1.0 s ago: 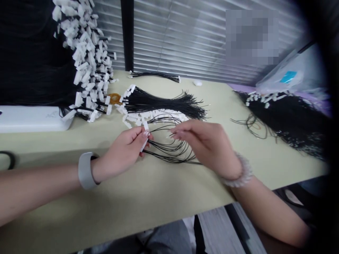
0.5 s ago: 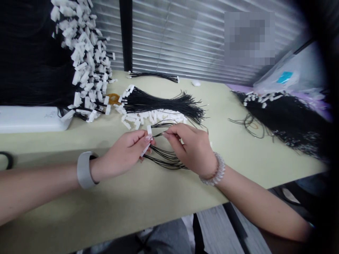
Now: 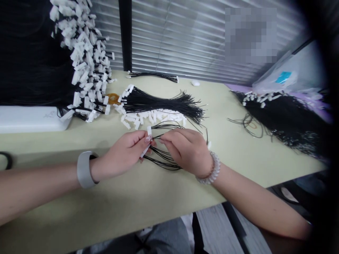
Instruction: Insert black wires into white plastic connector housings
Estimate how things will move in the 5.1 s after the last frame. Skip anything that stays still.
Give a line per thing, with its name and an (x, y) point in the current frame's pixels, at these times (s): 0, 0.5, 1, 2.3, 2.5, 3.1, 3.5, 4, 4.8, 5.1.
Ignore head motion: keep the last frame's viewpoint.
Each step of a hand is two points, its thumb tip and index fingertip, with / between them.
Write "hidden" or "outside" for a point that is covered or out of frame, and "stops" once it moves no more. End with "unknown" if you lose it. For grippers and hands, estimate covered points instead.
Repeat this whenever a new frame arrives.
black wire harness with white connectors: (162, 148) (161, 136) (161, 133) (162, 132) (163, 131) (163, 136) (166, 138) (163, 142) (164, 148) (163, 151)
left hand: (153, 136)/(152, 147) (140, 125)/(145, 133) (139, 124)/(143, 129) (148, 133)/(150, 140) (147, 132)/(150, 139) (145, 129)/(147, 137) (147, 131)/(149, 140) (149, 133)/(150, 142) (151, 140)/(151, 148) (153, 141)/(153, 149)
right hand: (165, 142)/(164, 144) (181, 130)/(191, 139) (183, 150)/(189, 159) (162, 151)/(161, 160) (160, 149)/(160, 155) (224, 101)/(224, 87) (194, 118)/(198, 93) (168, 138)/(165, 140) (164, 138)/(163, 144) (162, 140)/(161, 146)

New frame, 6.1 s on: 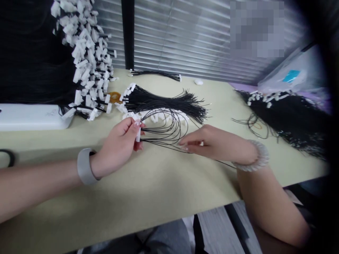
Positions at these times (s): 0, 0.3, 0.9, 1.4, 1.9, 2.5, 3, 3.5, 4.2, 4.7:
black wire harness with white connectors: (162, 131) (160, 128) (160, 129) (160, 128) (163, 128) (166, 144) (166, 146) (165, 147) (162, 130) (163, 131)
left hand: (140, 122)/(145, 128) (141, 122)/(146, 129) (141, 121)/(142, 126) (140, 121)/(142, 126) (143, 124)/(146, 128) (152, 133)/(152, 140) (154, 136)/(154, 144) (156, 138)/(156, 148) (145, 125)/(148, 131) (145, 127)/(149, 134)

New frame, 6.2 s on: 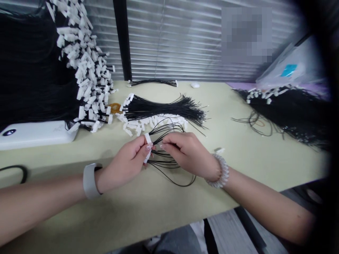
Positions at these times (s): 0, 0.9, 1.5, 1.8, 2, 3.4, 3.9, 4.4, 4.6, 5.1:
black wire harness with white connectors: (167, 155) (164, 154) (203, 113) (182, 76) (179, 24) hidden hidden hidden hidden hidden
black wire harness with white connectors: hidden hidden hidden hidden hidden hidden (174, 65) (196, 129) (206, 157) (201, 153)
left hand: (152, 145)/(150, 154) (151, 145)/(149, 154) (131, 106)/(138, 109) (105, 67)/(114, 59) (122, 33)/(124, 18) (136, 98)/(133, 95) (153, 46)/(159, 31) unknown
right hand: (164, 145)/(167, 152) (164, 146)/(162, 143) (296, 70)/(273, 78) (251, 64)/(237, 77) unknown

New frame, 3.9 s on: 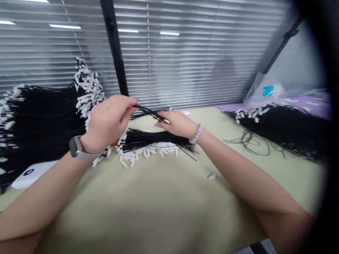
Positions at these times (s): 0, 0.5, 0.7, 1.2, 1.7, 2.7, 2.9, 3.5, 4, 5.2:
black wire harness with white connectors: (151, 113) (174, 159) (188, 186) (187, 182) (189, 182) (180, 196) (182, 197) (186, 195) (185, 200) (185, 184)
small white plastic connector housing: (212, 177) (212, 177) (212, 177) (217, 178) (215, 159) hidden hidden (149, 175) (149, 177) (145, 170)
right hand: (160, 122)/(157, 115) (214, 118)/(199, 105) (185, 137)/(182, 131) (223, 183)/(219, 180) (213, 159)/(214, 161) (152, 187)/(150, 178) (153, 187)/(147, 179) (162, 184)/(168, 191) (155, 185)/(159, 195) (199, 114)/(194, 103)

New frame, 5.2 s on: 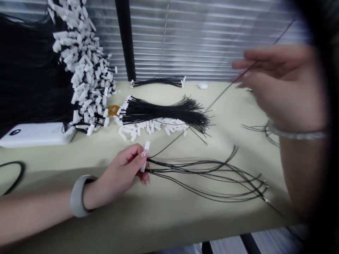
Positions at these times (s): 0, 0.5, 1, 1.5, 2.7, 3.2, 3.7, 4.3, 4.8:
black wire harness with white connectors: (199, 173) (187, 175) (187, 176) (187, 176) (188, 191) (187, 190) (189, 183) (190, 189) (193, 170)
small white plastic connector housing: (147, 147) (145, 144) (145, 145) (145, 144) (152, 161) (153, 161) (146, 150) stops
left hand: (148, 153)/(144, 164) (145, 151)/(146, 159) (145, 151)/(147, 159) (144, 152)/(146, 159) (156, 169)/(154, 180) (157, 169)/(157, 179) (151, 157)/(151, 166) stops
right hand: (246, 78)/(243, 56) (171, 142)/(172, 146) (172, 148)/(175, 154) (173, 150)/(174, 155) (165, 159)/(166, 164) (164, 155)/(169, 163) (172, 148)/(170, 148) (162, 161)/(170, 169) (193, 125)/(191, 126)

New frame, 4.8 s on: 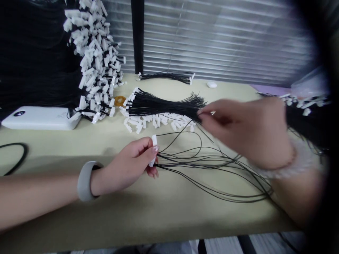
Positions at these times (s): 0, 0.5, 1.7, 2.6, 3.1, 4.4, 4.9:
black wire harness with white connectors: (201, 165) (203, 166) (193, 175) (194, 177) (191, 162) (193, 179) (192, 179)
small white plastic connector housing: (155, 140) (155, 142) (158, 147) (159, 148) (151, 138) (155, 143) (155, 141)
left hand: (159, 147)/(156, 157) (158, 149)/(156, 158) (161, 155)/(159, 164) (161, 157)/(161, 167) (156, 145)/(154, 155) (158, 150)/(157, 160) (158, 148)/(156, 159)
right hand: (205, 119)/(202, 120) (264, 67)/(270, 34) (175, 140)/(177, 145) (174, 143)/(178, 152) (179, 139)/(174, 136) (167, 157)/(171, 165) (178, 149)/(181, 155)

